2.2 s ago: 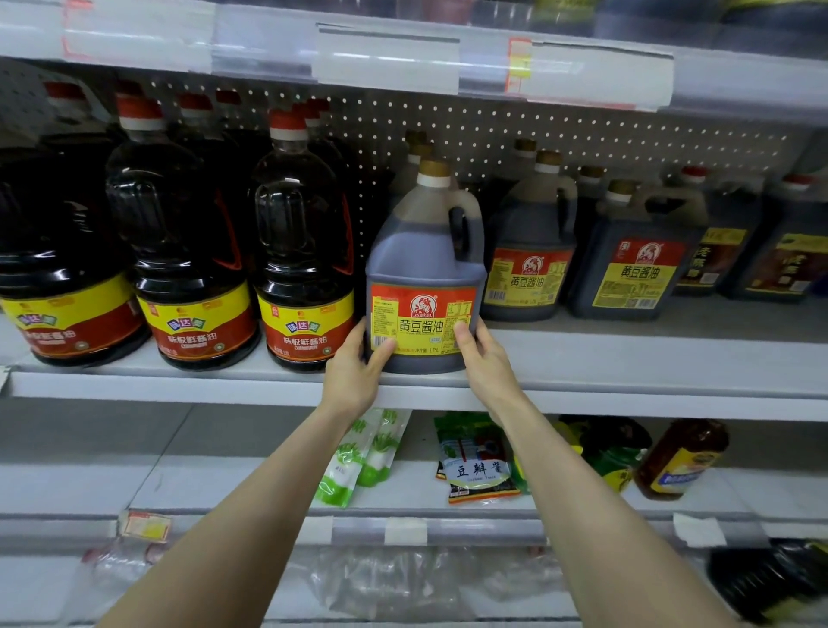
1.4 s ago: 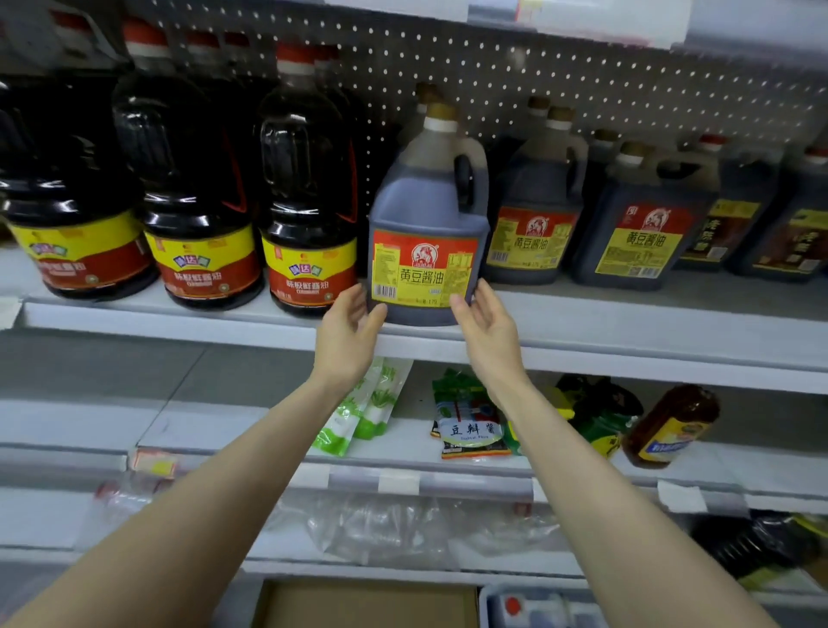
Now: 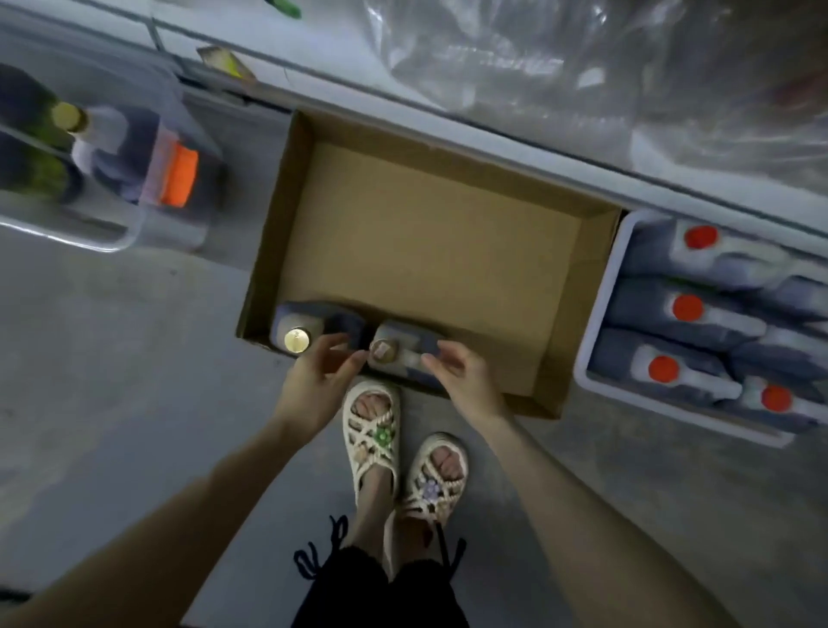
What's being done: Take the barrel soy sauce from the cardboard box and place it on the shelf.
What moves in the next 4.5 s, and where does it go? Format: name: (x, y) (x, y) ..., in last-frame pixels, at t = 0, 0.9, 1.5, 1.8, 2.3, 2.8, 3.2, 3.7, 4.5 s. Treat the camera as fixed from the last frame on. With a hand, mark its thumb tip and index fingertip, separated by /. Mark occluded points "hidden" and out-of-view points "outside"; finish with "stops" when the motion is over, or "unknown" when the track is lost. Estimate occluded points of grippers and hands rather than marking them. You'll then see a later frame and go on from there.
square soy sauce jug with gold cap: (409, 355) (487, 321) hidden hidden hidden hidden hidden hidden hidden
left hand: (362, 350)/(349, 336) (410, 282)/(388, 259) unknown
right hand: (424, 357)/(432, 347) (499, 297)/(502, 286) unknown

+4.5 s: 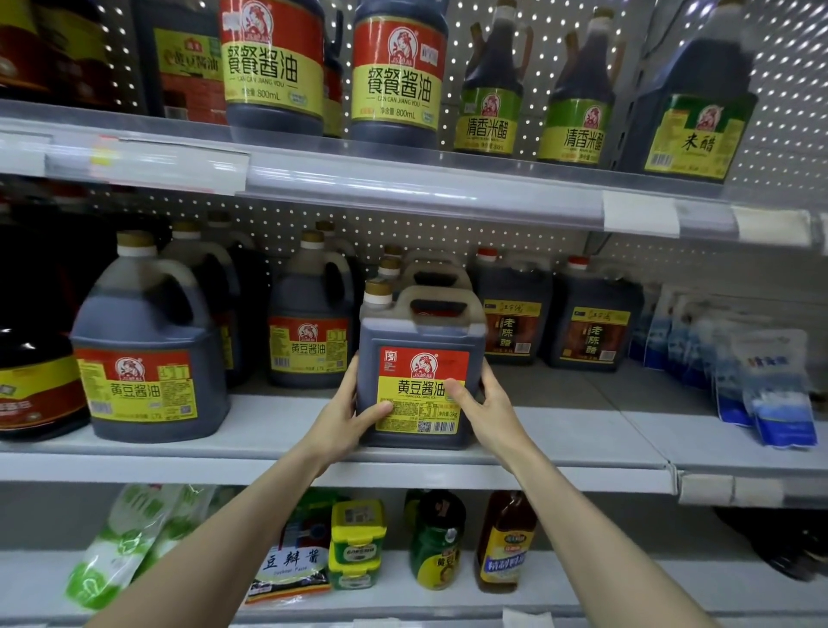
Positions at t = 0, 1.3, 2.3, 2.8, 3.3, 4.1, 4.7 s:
square soy sauce jug with gold cap: (420, 372) (423, 362) (426, 362) (427, 359) (427, 361) (440, 368) (440, 368)
left hand: (390, 400)/(369, 349) (392, 414)/(373, 360) (391, 411)/(368, 362) (392, 410)/(367, 363) (391, 410)/(369, 364) (389, 404)/(364, 370) (247, 554)/(229, 469)
right hand: (446, 377)/(460, 348) (445, 403)/(463, 371) (447, 401)/(466, 374) (447, 399)/(467, 372) (448, 400)/(466, 372) (452, 408)/(476, 381) (370, 495)/(400, 438)

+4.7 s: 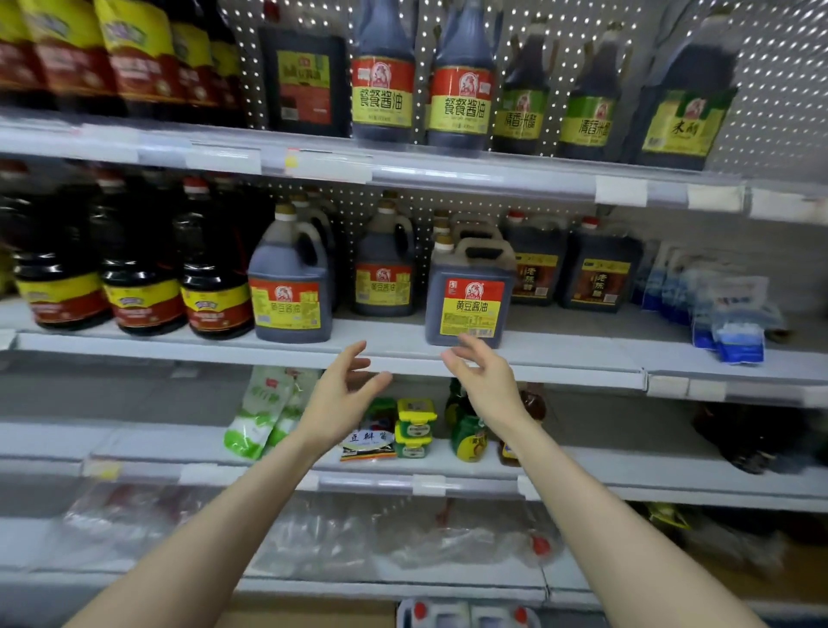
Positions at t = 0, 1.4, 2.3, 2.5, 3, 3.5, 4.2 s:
rounded soy sauce jug with gold cap: hidden outside outside outside (209, 607) (263, 398) (379, 301)
left hand: (387, 370)/(367, 338) outside outside outside (197, 601)/(205, 567) (264, 421)/(282, 354) (374, 320)/(350, 278)
right hand: (445, 348)/(456, 327) outside outside outside (222, 555)/(240, 586) (280, 313)/(308, 341) (378, 244)/(389, 252)

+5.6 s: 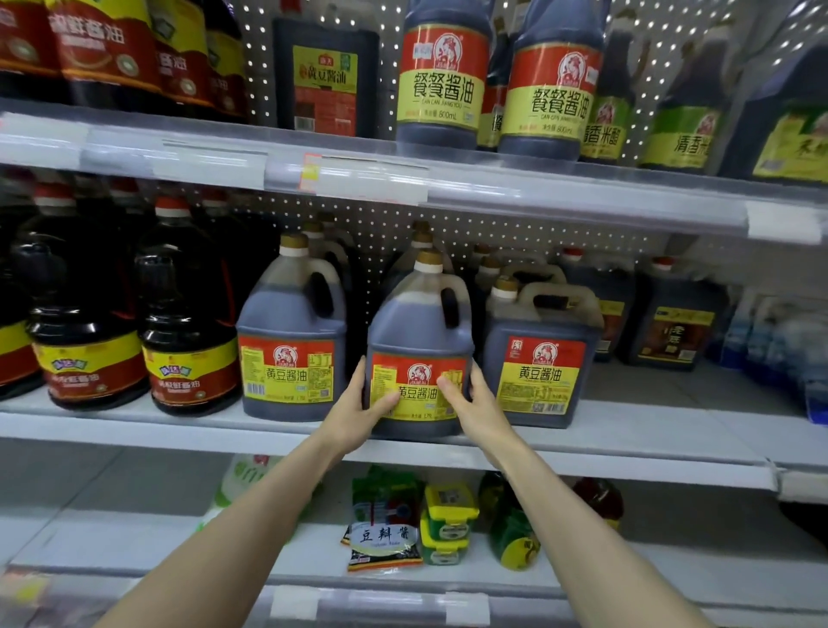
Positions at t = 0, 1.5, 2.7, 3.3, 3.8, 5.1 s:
right hand: (437, 372)/(456, 348) (442, 385)/(458, 359) (440, 384)/(454, 361) (440, 384)/(453, 361) (440, 384)/(452, 360) (448, 389)/(471, 367)

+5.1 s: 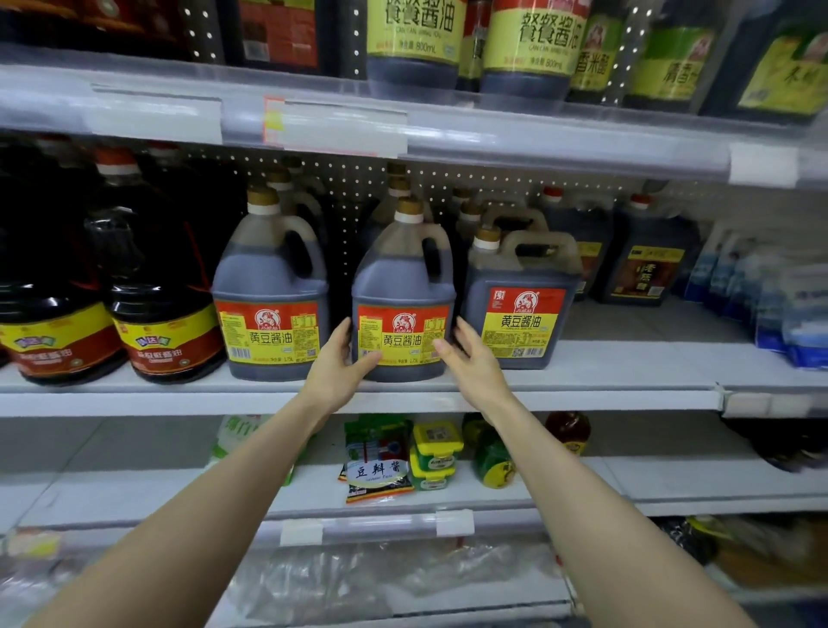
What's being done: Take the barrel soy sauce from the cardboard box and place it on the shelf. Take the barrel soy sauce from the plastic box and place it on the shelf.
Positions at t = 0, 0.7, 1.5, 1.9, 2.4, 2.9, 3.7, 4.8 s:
rounded soy sauce jug with gold cap: (404, 298) (416, 316) stops
square soy sauce jug with red cap: hidden hidden hidden outside outside outside outside (570, 621)
left hand: (381, 350)/(351, 315) (431, 218)/(399, 162) (827, 380)/(750, 321) (640, 488)/(600, 465) (537, 596)/(525, 587) outside outside (543, 613)/(525, 598)
right hand: (435, 341)/(457, 317) (549, 190)/(559, 171) outside/(794, 306) (663, 477)/(649, 466) (565, 593)/(565, 597) outside outside/(520, 618) (557, 599)/(571, 604)

